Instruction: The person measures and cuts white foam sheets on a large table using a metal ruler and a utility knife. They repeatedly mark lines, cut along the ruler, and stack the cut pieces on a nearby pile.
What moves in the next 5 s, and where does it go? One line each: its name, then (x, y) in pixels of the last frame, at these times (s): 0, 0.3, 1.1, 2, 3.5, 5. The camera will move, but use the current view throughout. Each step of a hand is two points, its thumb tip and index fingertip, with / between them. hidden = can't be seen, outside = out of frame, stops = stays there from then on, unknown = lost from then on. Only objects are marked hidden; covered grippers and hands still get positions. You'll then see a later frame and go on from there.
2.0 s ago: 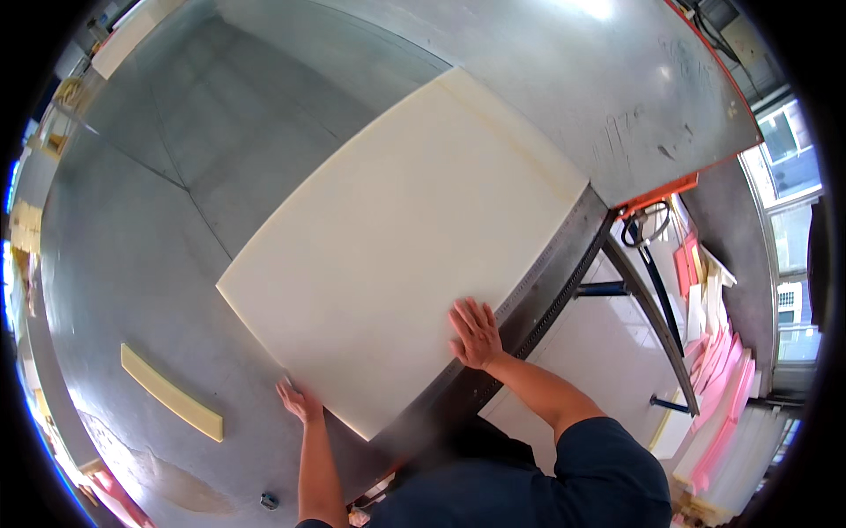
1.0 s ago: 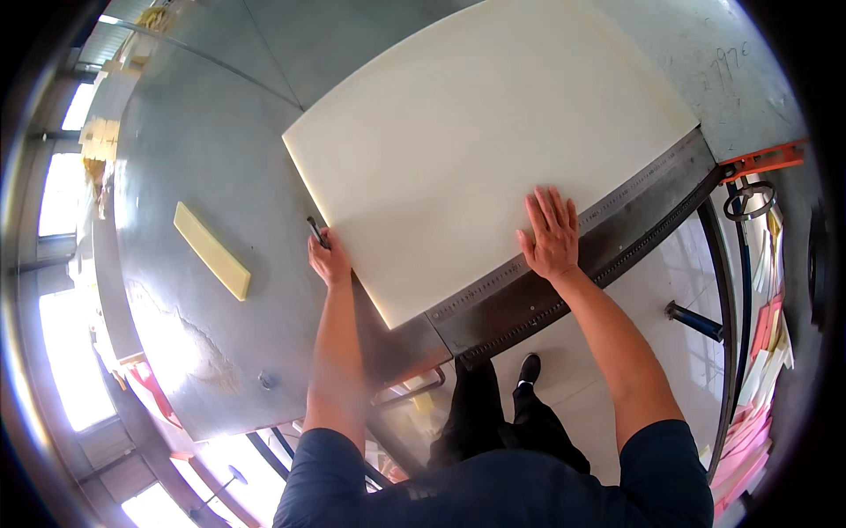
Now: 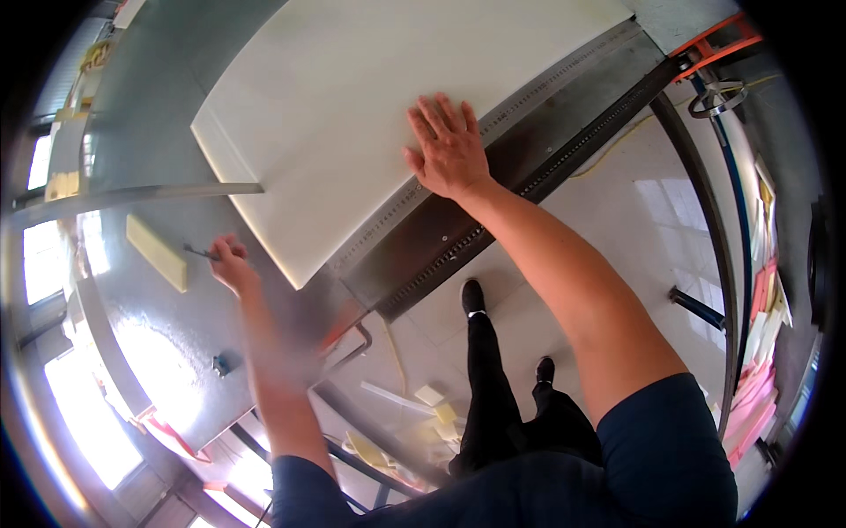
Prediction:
large white foam sheet: (383, 99) (378, 90) (381, 70) (373, 67) (378, 55) (378, 55)
white foam strip: (238, 198) (248, 214) (244, 212) (249, 203) (239, 310) (239, 310)
black marker pen: (201, 252) (341, 363) (348, 336) (305, 327) (477, 193) outside
sliding metal cutting table: (185, 73) (164, 95) (179, 71) (173, 28) outside outside
left hand: (222, 240)/(231, 241) (348, 359)/(341, 354) (356, 339)/(358, 348) (318, 320)/(313, 331) (441, 231)/(440, 248) (399, 97)/(397, 98)
right hand: (413, 148)/(419, 111) (407, 148)/(415, 108) (411, 150)/(420, 112) (418, 154)/(420, 115) (478, 168)/(483, 181) outside

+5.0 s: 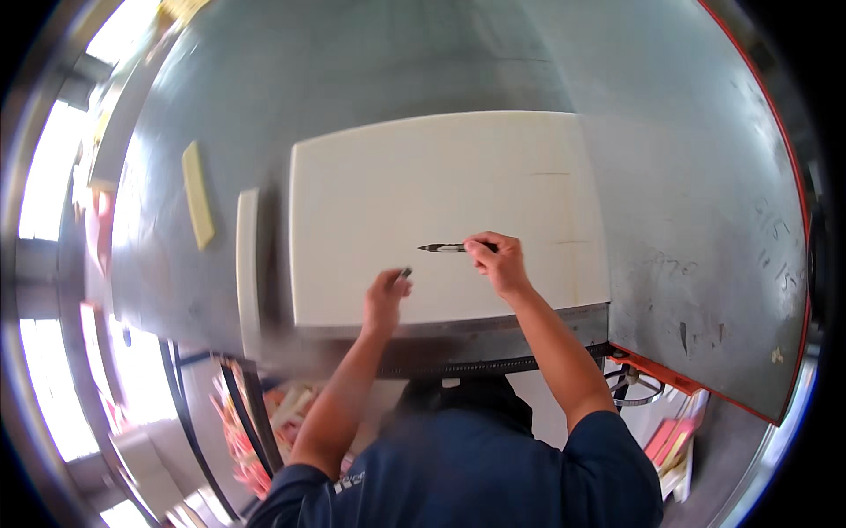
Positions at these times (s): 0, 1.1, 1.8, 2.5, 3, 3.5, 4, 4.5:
large white foam sheet: (423, 214) (428, 234) (418, 234) (373, 239) (391, 238) (167, 239) (87, 315) (107, 317)
white foam strip: (575, 205) (588, 209) (586, 155) (545, 203) (566, 191) (368, 111) (131, 201) (147, 230)
black marker pen: (452, 247) hidden (295, 311) (292, 342) (291, 297) (147, 341) hidden hidden
left hand: (402, 281)/(403, 274) (301, 314)/(298, 317) (310, 325)/(287, 323) (310, 335)/(309, 351) (315, 296)/(313, 300) (156, 323)/(157, 334) (142, 374)/(145, 378) (161, 374)/(163, 377)
right hand: (469, 243)/(465, 247) (585, 301)/(592, 308) (605, 288)/(601, 274) (553, 267)/(572, 258) (563, 284)/(574, 267) (367, 255)/(374, 228) (151, 243)/(152, 231) (158, 245)/(162, 238)

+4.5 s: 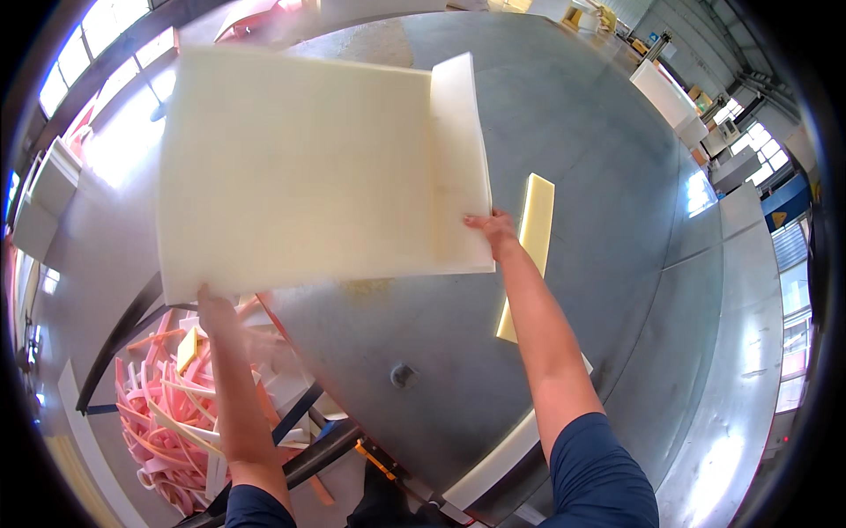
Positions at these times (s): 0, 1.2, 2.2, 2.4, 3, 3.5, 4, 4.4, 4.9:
large white foam sheet: (304, 172) (335, 184) stops
white foam strip: (460, 165) (474, 203) stops
white foam strip: (502, 455) (541, 435) (625, 475) (642, 497) stops
large white foam sheet: hidden hidden hidden hidden outside outside hidden hidden (749, 364)
left hand: (200, 284)/(200, 292) (321, 392)/(328, 399) (597, 503)/(592, 490) (618, 520)/(611, 513) (618, 520)/(615, 511) outside outside outside outside
right hand: (468, 218)/(473, 214) (459, 489)/(475, 470) outside outside outside outside unknown

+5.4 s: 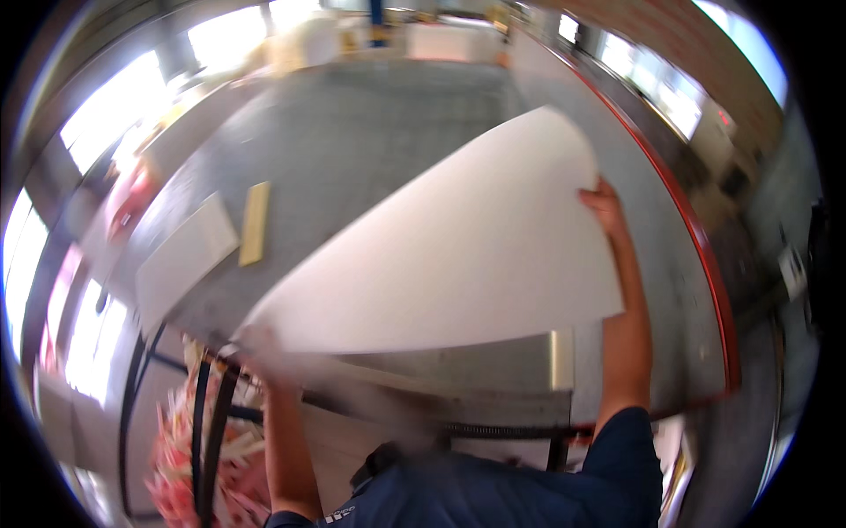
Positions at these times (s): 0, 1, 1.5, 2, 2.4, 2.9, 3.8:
white foam strip: (560, 356) (555, 316) (557, 324) (561, 327) (563, 315) stops
large white foam sheet: (463, 251) (427, 311) (427, 311) (430, 313) (440, 304) stops
black marker pen: (272, 389) (304, 334) (302, 324) (303, 326) (313, 339) (321, 350) (338, 349)
left hand: (261, 335)/(246, 330) (323, 349)/(310, 338) (320, 340)/(307, 330) (321, 342)/(308, 332) (327, 358)/(315, 342) (337, 365)/(322, 349) (342, 363)/(333, 347)
right hand: (579, 194)/(571, 172) (547, 392)/(540, 405) (550, 392)/(543, 396) (552, 395)/(538, 402) (493, 384)/(486, 389) (506, 391)/(501, 394) (515, 387)/(513, 390)

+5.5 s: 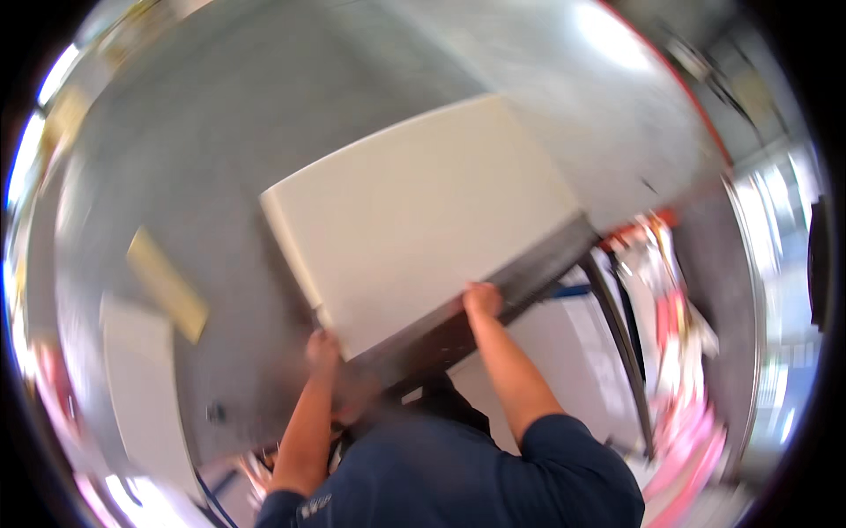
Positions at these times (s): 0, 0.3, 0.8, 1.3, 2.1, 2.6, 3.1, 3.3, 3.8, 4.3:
large white foam sheet: (416, 218) (431, 220) (422, 213) (409, 205) (373, 207) (370, 197) (392, 202) (403, 207) (416, 203) (423, 214)
black marker pen: (319, 319) (311, 317) (314, 310) (312, 303) (308, 291) (316, 261) (311, 255) (301, 260) (298, 264) (292, 259)
sliding metal cutting table: (284, 106) (284, 106) (284, 106) (284, 106) (284, 106) (284, 106) (285, 118) (308, 111) (318, 112) (301, 123)
left hand: (320, 332)/(327, 332) (322, 327)/(322, 326) (319, 325)/(321, 335) (299, 297)/(301, 298) (315, 294)/(305, 304) (321, 266)/(312, 277) (317, 261)/(309, 271) (312, 265)/(304, 276) (310, 266)/(300, 277) (306, 262)/(297, 273)
right hand: (472, 288)/(477, 292) (470, 280)/(472, 287) (463, 283)/(474, 283) (428, 297)/(436, 273) (435, 295)/(442, 270) (440, 270)/(448, 247) (437, 272)/(446, 251) stops

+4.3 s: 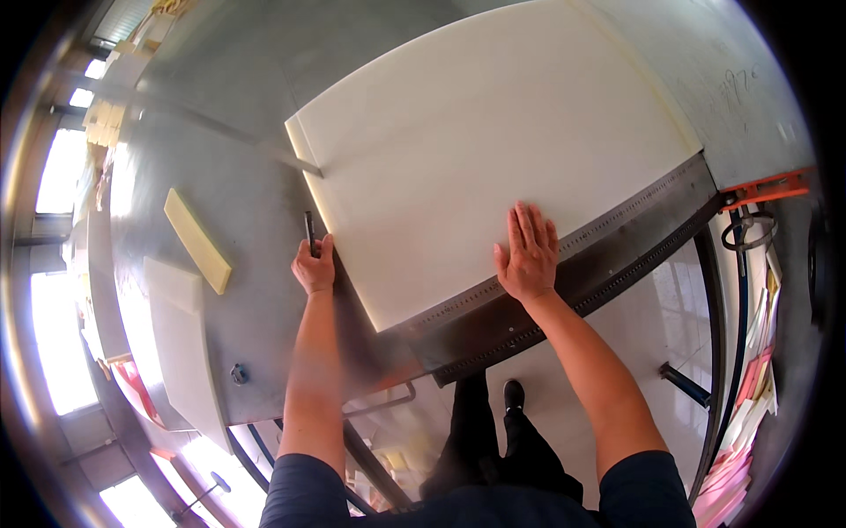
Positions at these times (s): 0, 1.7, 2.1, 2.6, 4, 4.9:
large white foam sheet: (482, 152) (501, 144) (495, 142) (494, 135) (499, 150) (499, 150)
black marker pen: (311, 232) (383, 387) (387, 390) (356, 324) hidden (675, 152)
sliding metal cutting table: (297, 59) (307, 40) (297, 35) (296, 33) (318, 28) (318, 28)
left hand: (329, 235)/(321, 250) (390, 392)/(388, 402) (394, 396)/(392, 405) (381, 324)/(372, 333) (423, 395)/(411, 394) (505, 225)/(489, 242)
right hand: (503, 246)/(517, 212) (504, 243)/(518, 211) (507, 245)/(520, 212) (505, 246)/(517, 212) (426, 350)/(439, 331) (672, 160)/(676, 169)

